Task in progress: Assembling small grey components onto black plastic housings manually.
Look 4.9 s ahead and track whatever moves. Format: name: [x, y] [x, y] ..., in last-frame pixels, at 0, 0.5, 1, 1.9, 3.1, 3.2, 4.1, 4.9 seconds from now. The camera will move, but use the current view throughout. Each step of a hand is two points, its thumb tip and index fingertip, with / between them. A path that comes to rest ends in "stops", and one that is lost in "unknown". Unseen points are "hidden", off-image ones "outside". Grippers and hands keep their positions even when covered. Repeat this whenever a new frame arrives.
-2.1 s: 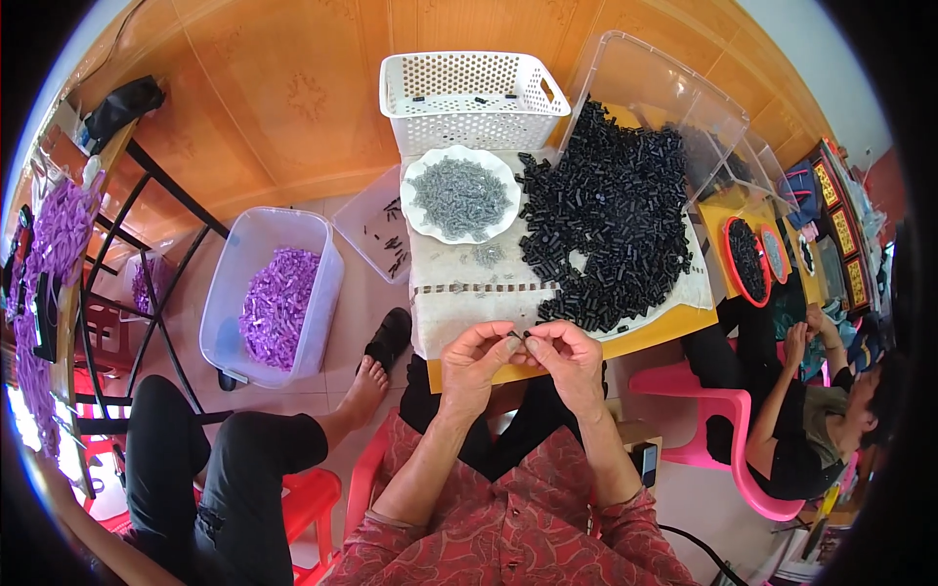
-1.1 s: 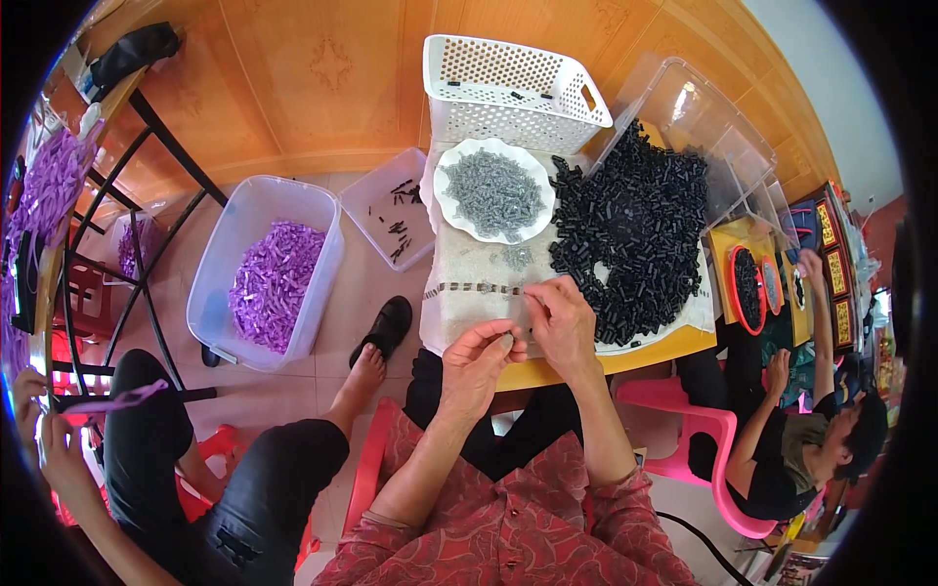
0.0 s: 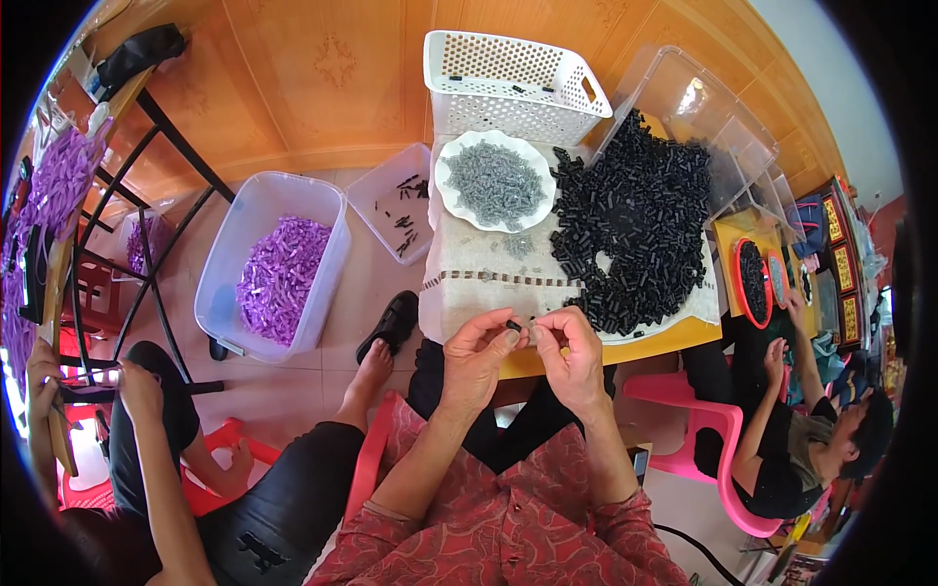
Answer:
black plastic housing: [513, 325] [519, 331] [514, 330] [498, 323] [517, 332] [516, 332] [528, 343] [529, 348]
small black plastic insert: [532, 318] [532, 318] [532, 318] [532, 318] [532, 344] [532, 344] [532, 348] [533, 357]
left hand: [510, 337]/[507, 312] [519, 343]/[517, 319] [504, 336]/[511, 315] [491, 331]/[493, 309] [507, 339]/[509, 318] [509, 340]/[509, 317] [520, 350]/[523, 331] [516, 352]/[523, 330]
right hand: [540, 330]/[545, 325] [544, 341]/[548, 338] [535, 344]/[538, 342] [562, 329]/[567, 327] [536, 353]/[543, 348] [535, 353]/[543, 347] [537, 355]/[544, 351] [528, 367]/[545, 356]

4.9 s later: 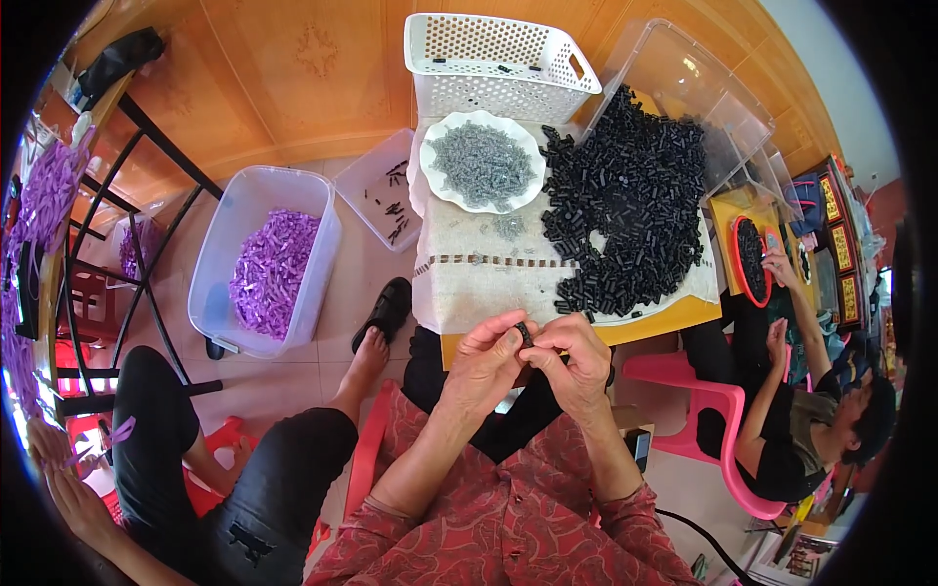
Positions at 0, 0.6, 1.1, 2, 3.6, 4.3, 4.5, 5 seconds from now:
black plastic housing: hidden hidden hidden hidden [542, 221] [551, 321] [547, 319] [543, 320]
left hand: [510, 337]/[516, 314] [514, 332]/[516, 302] [519, 333]/[519, 299] [510, 326]/[523, 305] [550, 254]/[550, 244] [546, 314]/[550, 310] [534, 313]/[542, 307] [528, 324]/[541, 310]
right hand: [522, 352]/[540, 341] [521, 352]/[530, 313] [524, 355]/[531, 326] [531, 343]/[544, 318] [565, 314]/[568, 307] [565, 323]/[565, 307] [558, 328]/[558, 315] [551, 332]/[554, 320]

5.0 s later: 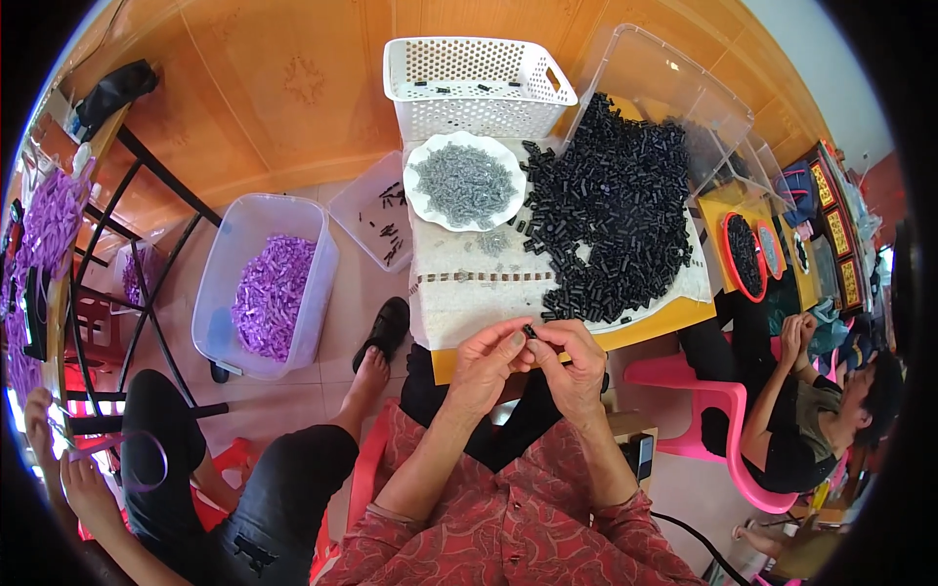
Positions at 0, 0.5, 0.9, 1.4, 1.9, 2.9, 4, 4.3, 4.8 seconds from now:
black plastic housing: [529, 331] [491, 322] [488, 322] [506, 331] [525, 345] [542, 362] [519, 344] stops
small grey spring: hidden hidden [489, 279] [527, 311] [531, 345] hidden hidden hidden hidden
left hand: [515, 336]/[528, 322] [484, 324]/[493, 313] [481, 324]/[490, 310] [505, 343]/[507, 323] [521, 353]/[527, 338] [534, 366]/[545, 355] [512, 348]/[522, 332] [510, 346]/[522, 330] [523, 355]/[527, 329]
right hand: [538, 342]/[540, 331] [532, 304]/[529, 294] [508, 293]/[504, 285] [533, 318]/[532, 312] [539, 349]/[538, 341] [558, 362]/[554, 356] [553, 328]/[556, 323] [593, 260]/[592, 256] [583, 251]/[581, 245]

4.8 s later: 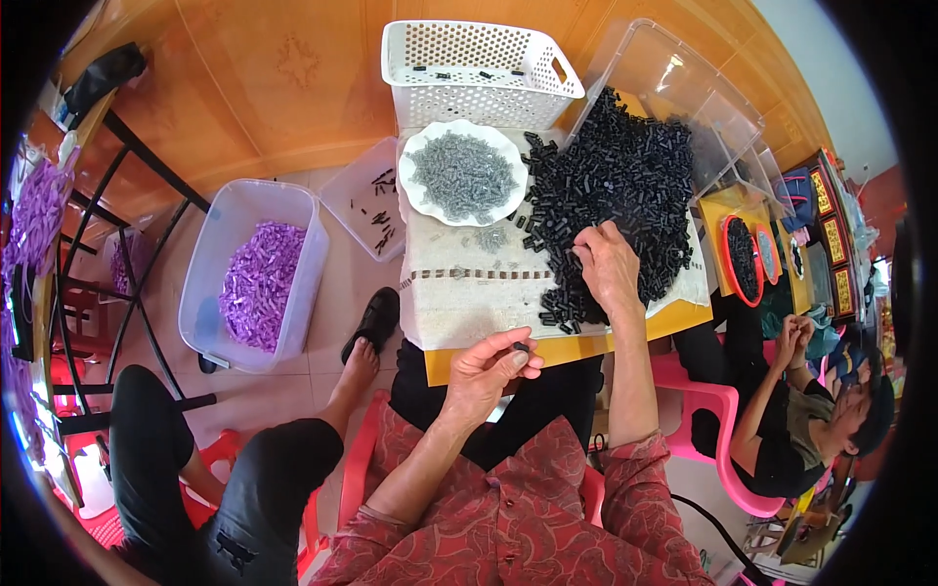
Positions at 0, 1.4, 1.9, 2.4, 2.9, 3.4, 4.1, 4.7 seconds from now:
left hand: [520, 356]/[525, 330] [497, 344]/[502, 328] [499, 345]/[505, 328] [501, 347]/[507, 330] [502, 350]/[508, 335] [503, 349]/[508, 334] [505, 349]/[507, 327] [504, 349]/[505, 323]
right hand: [583, 249]/[582, 243] [527, 364]/[529, 355] [531, 362]/[529, 352] [530, 364]/[529, 356] [526, 362]/[537, 351] [520, 362]/[535, 357] [516, 365]/[521, 334] [513, 368]/[519, 340]

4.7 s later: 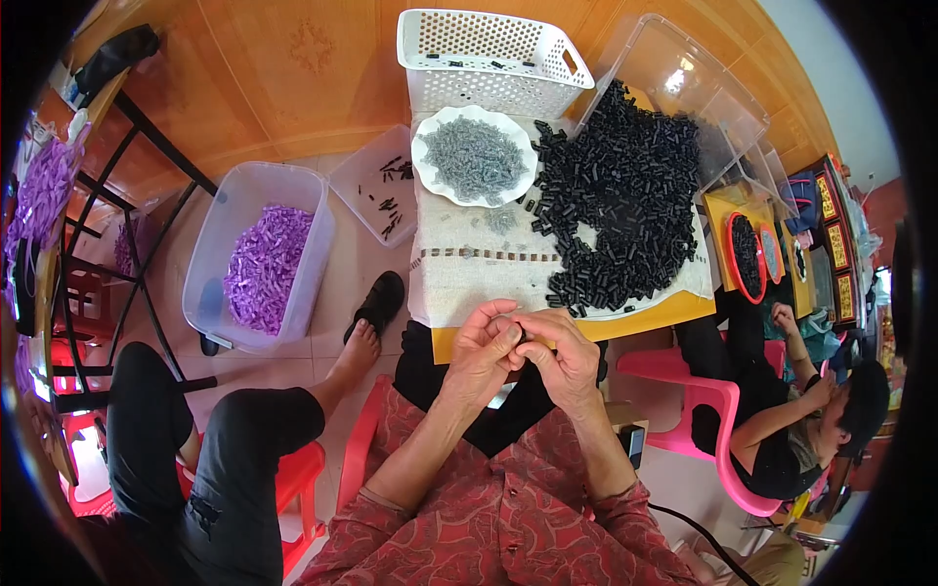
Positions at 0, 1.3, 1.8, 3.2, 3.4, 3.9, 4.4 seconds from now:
right hand: [520, 347]/[526, 318] [523, 343]/[539, 340] [524, 347]/[538, 346] [528, 346]/[544, 343] [528, 347]/[541, 343] [530, 344]/[543, 341] [521, 350]/[533, 323]

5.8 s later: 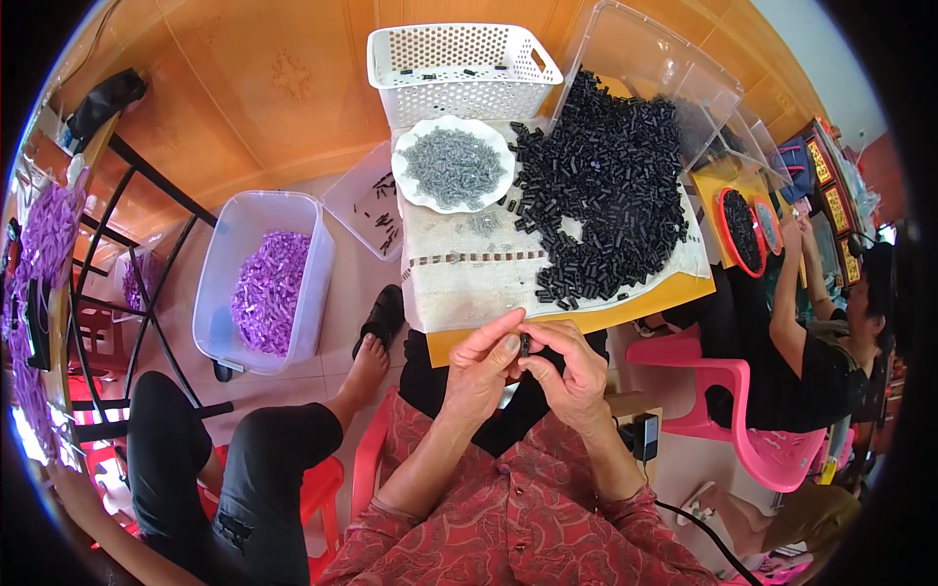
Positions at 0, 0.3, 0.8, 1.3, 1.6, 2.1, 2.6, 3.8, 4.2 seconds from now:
black plastic housing: [525, 344] [532, 347] [535, 356] [536, 358] [535, 348] [533, 339] [495, 266] hidden hidden
left hand: [511, 338]/[518, 309] [517, 340]/[525, 312] [522, 348]/[527, 313] [533, 372]/[531, 325] [523, 345]/[529, 311] [517, 333]/[525, 302] [490, 273]/[493, 255] [539, 299]/[542, 292] [526, 306]/[529, 290]
right hand: [525, 361]/[533, 327] [535, 363]/[544, 333] [532, 370]/[545, 339] [541, 365]/[547, 347] [536, 360]/[546, 332] [534, 355]/[548, 318] [537, 339]/[544, 313] [562, 324]/[566, 316] [563, 323]/[568, 316]

